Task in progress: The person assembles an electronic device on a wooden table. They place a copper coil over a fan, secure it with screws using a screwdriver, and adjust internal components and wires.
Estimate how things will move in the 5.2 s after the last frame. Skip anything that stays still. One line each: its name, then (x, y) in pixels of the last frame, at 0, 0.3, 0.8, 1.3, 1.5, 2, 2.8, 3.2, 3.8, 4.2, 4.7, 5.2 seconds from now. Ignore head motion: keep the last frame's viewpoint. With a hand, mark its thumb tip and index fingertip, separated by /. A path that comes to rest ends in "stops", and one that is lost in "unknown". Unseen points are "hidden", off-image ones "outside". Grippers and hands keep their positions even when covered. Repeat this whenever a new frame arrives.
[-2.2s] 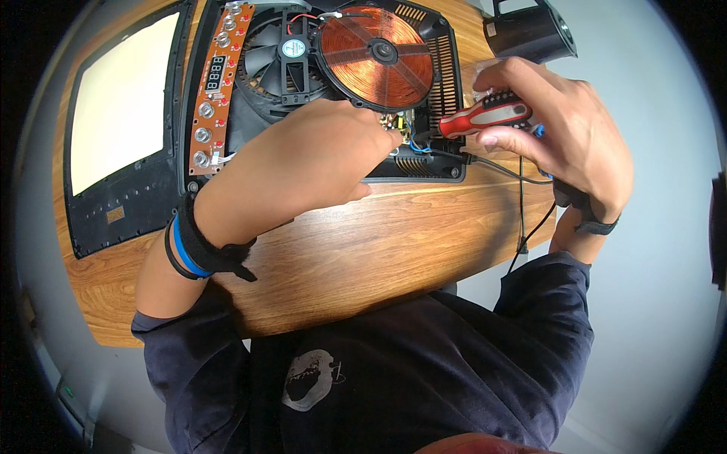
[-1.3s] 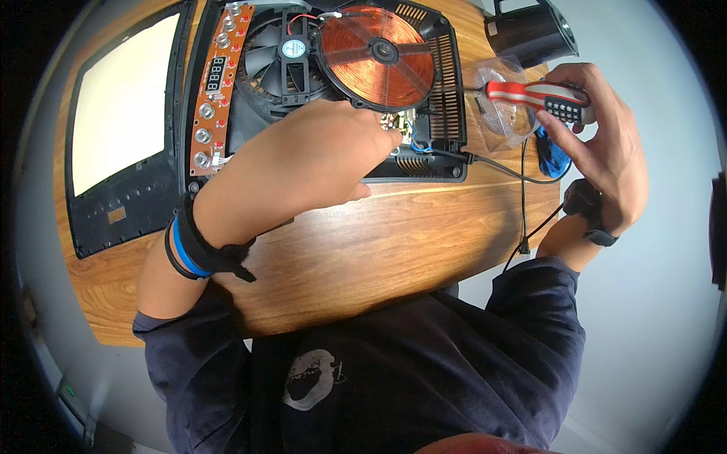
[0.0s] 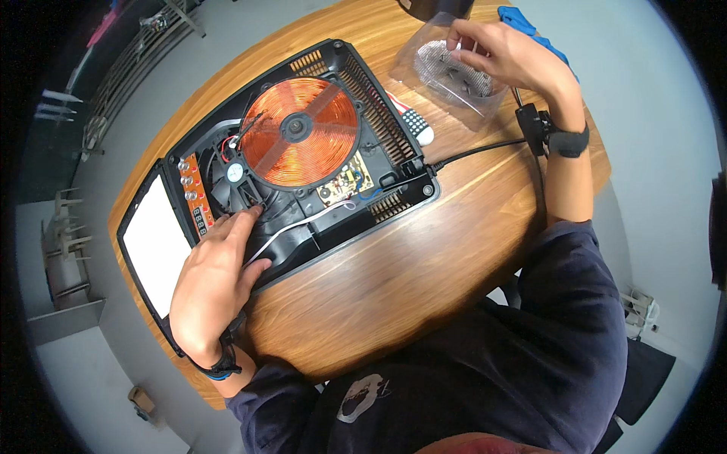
small silver screw: hidden hidden hidden hidden (460, 68) (455, 72) hidden hidden hidden (455, 62) (365, 100) (303, 171)
right hand: (458, 59)/(456, 48) (460, 81)/(432, 54) (456, 77)/(451, 68) (462, 69)/(457, 59) (463, 71)/(460, 60) (459, 76)/(458, 66) (447, 67)/(428, 54) (449, 71)/(432, 55) (451, 69)/(451, 64) (462, 61)/(461, 52) (394, 96)/(373, 89) (310, 170)/(309, 151)

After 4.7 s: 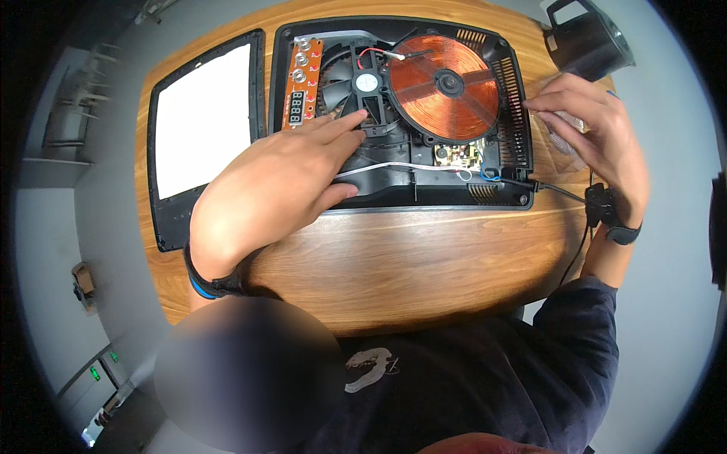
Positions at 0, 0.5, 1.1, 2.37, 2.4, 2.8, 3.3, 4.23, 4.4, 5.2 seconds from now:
small silver screw: (524, 104) (441, 123) (505, 124) (550, 107) (549, 107) (545, 107) (541, 107) (540, 111) (539, 111) (490, 126)
left hand: (343, 186)/(356, 131) (348, 177)/(362, 130) (354, 179)/(361, 140) (339, 162)/(362, 114) (338, 161)/(363, 114) (341, 149)/(363, 116) (342, 149)/(352, 120) (339, 155)/(359, 121) (344, 158)/(363, 127) (368, 158)/(387, 123)
right hand: (546, 117)/(536, 101) (450, 127)/(459, 111) (507, 128)/(519, 113) (552, 108)/(557, 104) (551, 108)/(556, 104) (549, 107)/(552, 104) (545, 107)/(549, 105) (546, 111)/(541, 102) (545, 111)/(540, 102) (505, 126)/(506, 115)

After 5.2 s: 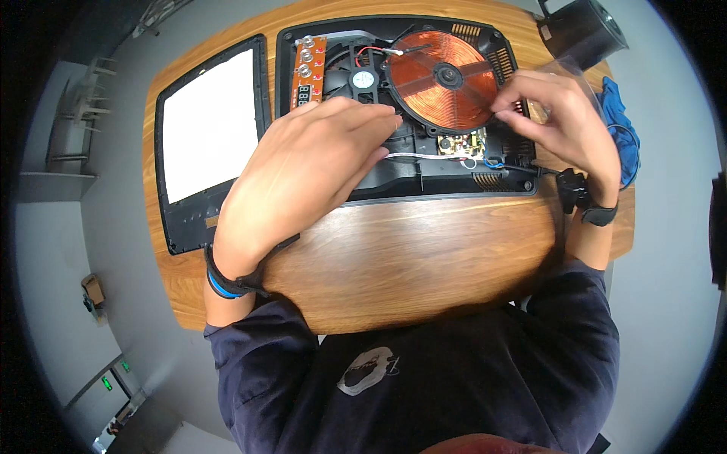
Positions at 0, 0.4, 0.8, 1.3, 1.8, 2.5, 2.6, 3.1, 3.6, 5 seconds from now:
small silver screw: (493, 115) (450, 150) (446, 170) (440, 167) (442, 160) (495, 110) (538, 82) hidden hidden hidden
left hand: (376, 149)/(393, 115) (430, 155)/(439, 126) (431, 170)/(427, 161) (422, 169)/(421, 155) (428, 166)/(424, 152) (417, 166)/(429, 142) (413, 176)/(430, 146) (393, 193)/(409, 157) (387, 194)/(405, 158) (400, 188)/(408, 158)
right hand: (507, 115)/(508, 104) (464, 152)/(469, 134) (463, 183)/(460, 158) (452, 172)/(450, 152) (459, 166)/(461, 147) (503, 115)/(513, 105) (540, 92)/(545, 83) (561, 118)/(563, 108) (557, 132)/(561, 119) (556, 111)/(560, 107)

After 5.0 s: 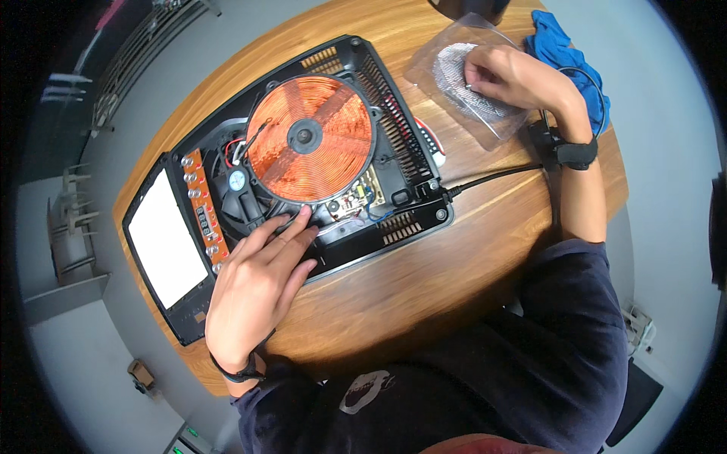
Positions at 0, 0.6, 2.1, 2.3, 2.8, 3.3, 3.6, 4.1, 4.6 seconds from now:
red and white flag-patterned screwdriver: (427, 135) (427, 135) (430, 117) (429, 109) (457, 78) (382, 141) (360, 174) (357, 173) (353, 178)
small silver screw: (468, 86) (355, 189) (268, 211) (267, 214) (255, 216) (266, 216) (284, 221) stops
left hand: (307, 266)/(306, 233) (321, 241)/(311, 204) (263, 222)/(263, 200) (264, 225)/(258, 205) (250, 225)/(243, 211) (266, 223)/(244, 221) (278, 229)/(257, 229) (279, 228)/(258, 230) (281, 228)/(263, 227)
right hand: (476, 82)/(479, 75) (367, 186)/(369, 171) (450, 137)/(416, 88) (454, 127)/(425, 84) (474, 79)/(486, 71) (423, 139)/(417, 98) (404, 167)/(395, 128) (403, 167)/(391, 129) (400, 166)/(385, 131)

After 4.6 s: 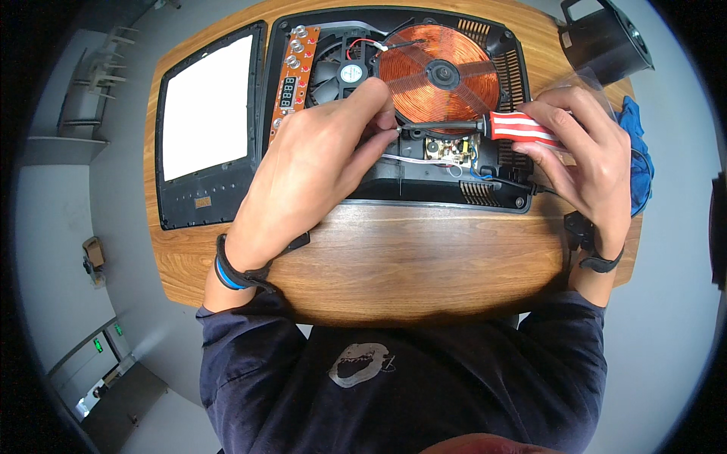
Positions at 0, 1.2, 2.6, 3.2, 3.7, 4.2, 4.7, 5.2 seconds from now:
red and white flag-patterned screwdriver: (505, 126) (501, 137) (495, 145) (481, 101) (418, 92) (406, 89) (393, 94) (385, 95)
small silver screw: (399, 129) (392, 129) (392, 142) (378, 112) (342, 124) (341, 123) (334, 126) (330, 128)
left hand: (383, 137)/(373, 124) (382, 135)/(392, 111) (384, 152)/(389, 126) (345, 186)/(362, 126) (334, 183)/(347, 126) (334, 176)/(344, 126) (333, 172)/(344, 128) (332, 169)/(346, 127)
right hand: (524, 144)/(532, 110) (521, 152)/(532, 119) (512, 164)/(516, 126) (515, 118)/(505, 79) (465, 97)/(430, 61) (458, 89)/(407, 53) (441, 97)/(400, 64) (431, 94)/(394, 62)

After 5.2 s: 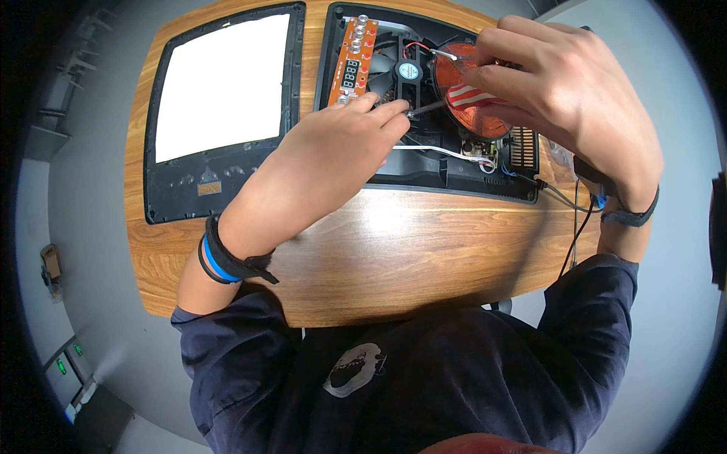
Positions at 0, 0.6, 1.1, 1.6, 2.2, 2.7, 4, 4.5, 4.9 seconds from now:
red and white flag-patterned screwdriver: (468, 96) (466, 83) (473, 82) (475, 82) (473, 86) (474, 79) (463, 79) stops
right hand: (505, 105)/(491, 74) (499, 103)/(486, 51) (502, 99)/(486, 43) (506, 101)/(497, 40) (499, 123)/(484, 53) (493, 101)/(485, 34) (497, 100)/(480, 51) (510, 84)/(481, 47) (514, 78)/(485, 48)

